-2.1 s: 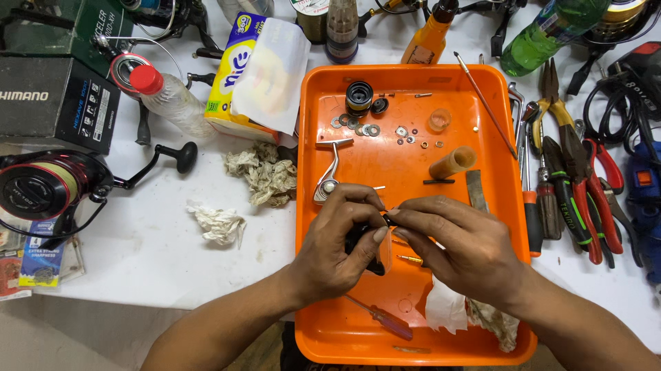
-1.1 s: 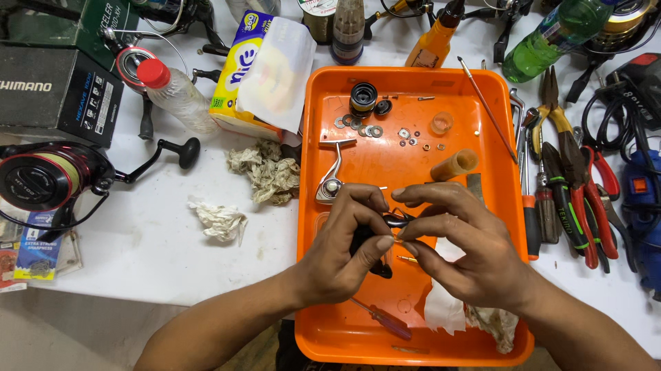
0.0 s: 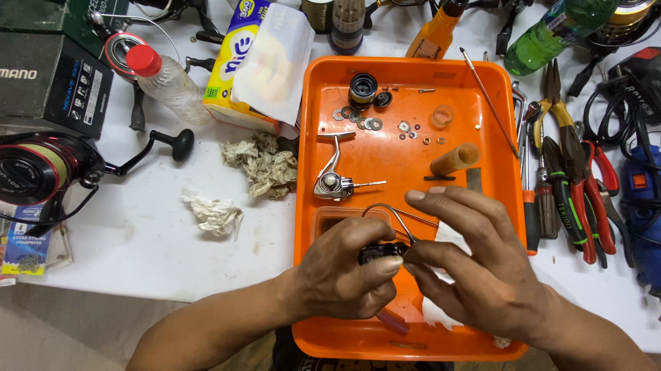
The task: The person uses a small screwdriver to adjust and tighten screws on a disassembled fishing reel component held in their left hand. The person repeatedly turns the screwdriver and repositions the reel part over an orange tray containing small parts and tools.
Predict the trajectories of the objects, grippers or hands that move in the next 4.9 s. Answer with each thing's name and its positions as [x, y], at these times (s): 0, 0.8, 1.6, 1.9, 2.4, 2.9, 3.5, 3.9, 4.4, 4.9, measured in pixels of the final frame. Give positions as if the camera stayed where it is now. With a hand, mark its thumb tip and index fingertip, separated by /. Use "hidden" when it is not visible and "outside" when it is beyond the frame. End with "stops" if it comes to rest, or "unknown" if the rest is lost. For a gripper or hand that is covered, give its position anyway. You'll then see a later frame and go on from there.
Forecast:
black fishing reel rotor with wire bail: [376, 254] [380, 264] [378, 258] [379, 260] [371, 246] [375, 238] [370, 262] [371, 274] [370, 273] [368, 261]
left hand: [378, 267]/[394, 263] [406, 285]/[393, 245] [378, 276]/[401, 265] [384, 268]/[390, 233] [392, 247]/[378, 231] [397, 261]/[383, 214] [392, 275]/[383, 245] [388, 283]/[386, 260] [388, 282]/[382, 255] [388, 273]/[379, 240]
right hand: [410, 258]/[416, 248] [406, 276]/[405, 255] [402, 274]/[402, 269] [403, 261]/[403, 255] [402, 253]/[402, 226] [417, 232]/[420, 208] [415, 254]/[416, 247] [421, 265]/[403, 262] [407, 266]/[408, 244] [405, 257]/[406, 229]

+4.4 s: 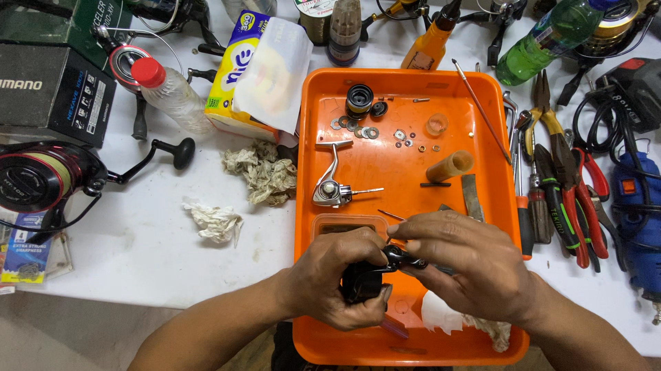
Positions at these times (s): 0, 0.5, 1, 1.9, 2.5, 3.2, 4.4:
black fishing reel rotor with wire bail: [369, 276] [367, 265] [367, 262] [371, 255] stops
left hand: [387, 286]/[381, 258] [387, 277]/[377, 244] [382, 272]/[372, 237] [384, 263]/[372, 231] [380, 263]/[368, 230] stops
right hand: [405, 270]/[405, 248] [402, 261]/[403, 234] [402, 250]/[402, 226] [400, 231]/[402, 217] stops

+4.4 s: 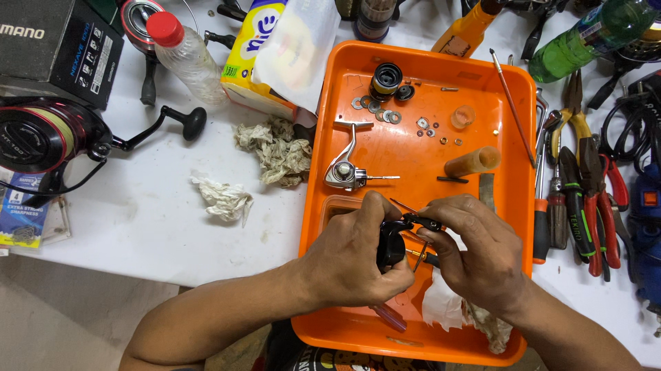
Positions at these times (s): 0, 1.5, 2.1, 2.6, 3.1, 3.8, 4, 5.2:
black fishing reel rotor with wire bail: [390, 244] [391, 251] [389, 256] [390, 258] [389, 258] [388, 255] [388, 254] [394, 261]
left hand: [397, 258]/[388, 219] [397, 265]/[401, 218] [398, 274]/[399, 222] [400, 275]/[403, 227] [398, 274]/[404, 229] [397, 273]/[404, 229] [398, 274]/[403, 229] [409, 272]/[415, 238]
right hand: [425, 229]/[427, 214] [430, 239]/[422, 220] [426, 246]/[422, 226] [427, 249]/[422, 225] [430, 244]/[423, 223] [430, 237]/[422, 223] [427, 241]/[420, 222] [438, 247]/[418, 224]

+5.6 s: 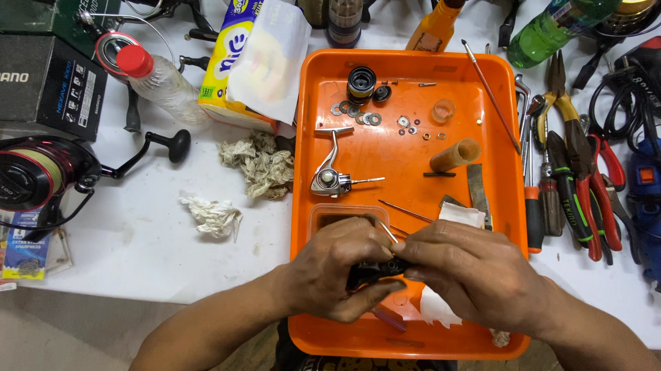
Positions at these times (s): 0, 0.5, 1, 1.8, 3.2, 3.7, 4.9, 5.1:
black fishing reel rotor with wire bail: [372, 271] [369, 293] [369, 297] [371, 295] [364, 278] [360, 272] [359, 251] [357, 248]
left hand: [399, 287]/[387, 259] [391, 316]/[375, 301] [393, 313]/[371, 305] [394, 313]/[370, 305] [398, 292]/[383, 268] [392, 282]/[375, 259] [382, 257]/[369, 233] [380, 252]/[372, 233]
right hand: [412, 274]/[401, 248] [402, 311]/[393, 292] [404, 311]/[401, 299] [404, 311]/[405, 297] [412, 276]/[410, 263] [417, 259]/[411, 250] [401, 248]/[406, 232] [398, 246]/[402, 229]

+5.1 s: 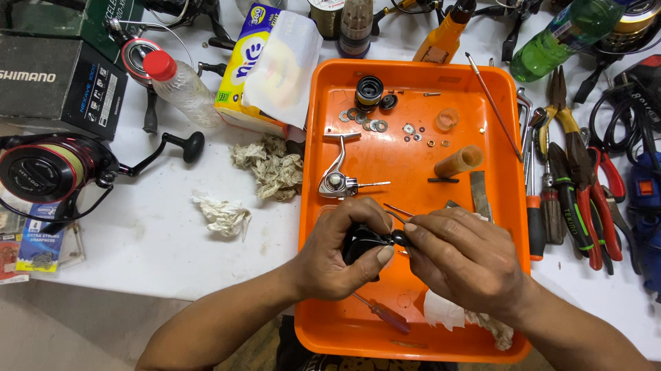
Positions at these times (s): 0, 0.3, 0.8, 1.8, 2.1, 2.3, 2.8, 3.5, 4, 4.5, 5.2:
black fishing reel rotor with wire bail: [367, 245] [368, 236] [366, 218] [364, 235] [371, 256] [373, 255] [372, 256] [373, 263] [373, 270] stops
left hand: [389, 249]/[382, 231] [387, 234]/[382, 221] [370, 202]/[363, 200] [372, 237]/[361, 225] [391, 260]/[379, 241] [393, 260]/[382, 239] [393, 258]/[386, 242] [393, 267]/[389, 253] [392, 279]/[382, 259] [391, 279]/[386, 271] [392, 276]/[388, 263]
right hand: [406, 245]/[411, 229] [405, 230]/[410, 218] [372, 275]/[383, 247] [402, 295]/[432, 265] [409, 250]/[413, 235] [412, 253]/[413, 237] [405, 250]/[415, 239] [409, 255]/[418, 239] [408, 257]/[419, 244] [408, 268]/[418, 248] [407, 264]/[418, 248]

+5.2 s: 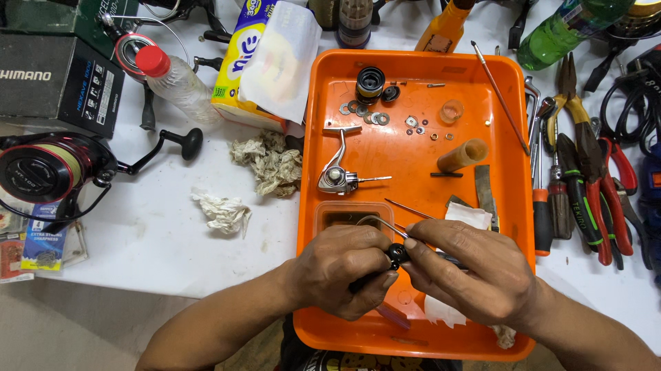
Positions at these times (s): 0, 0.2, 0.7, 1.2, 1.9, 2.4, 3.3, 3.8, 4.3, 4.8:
black fishing reel rotor with wire bail: [371, 270] [371, 269] [370, 269] [369, 269] [369, 263] [369, 253] [380, 249] [376, 244] [376, 240] [375, 234]
left hand: [390, 276]/[386, 262] [390, 275]/[387, 261] [389, 271]/[390, 260] [390, 271]/[390, 259] [388, 269]/[377, 247] [391, 260]/[380, 235] [403, 246]/[393, 250] [396, 243]/[387, 249] [400, 243]/[395, 243] [399, 237]/[387, 220]
right hand: [406, 263]/[417, 246] [409, 263]/[417, 245] [418, 256]/[409, 249] [418, 264]/[407, 248] [411, 255]/[399, 251] [410, 251]/[404, 242] [407, 256]/[411, 252] [408, 257]/[408, 244] [406, 245]/[412, 237] [434, 233]/[423, 213]

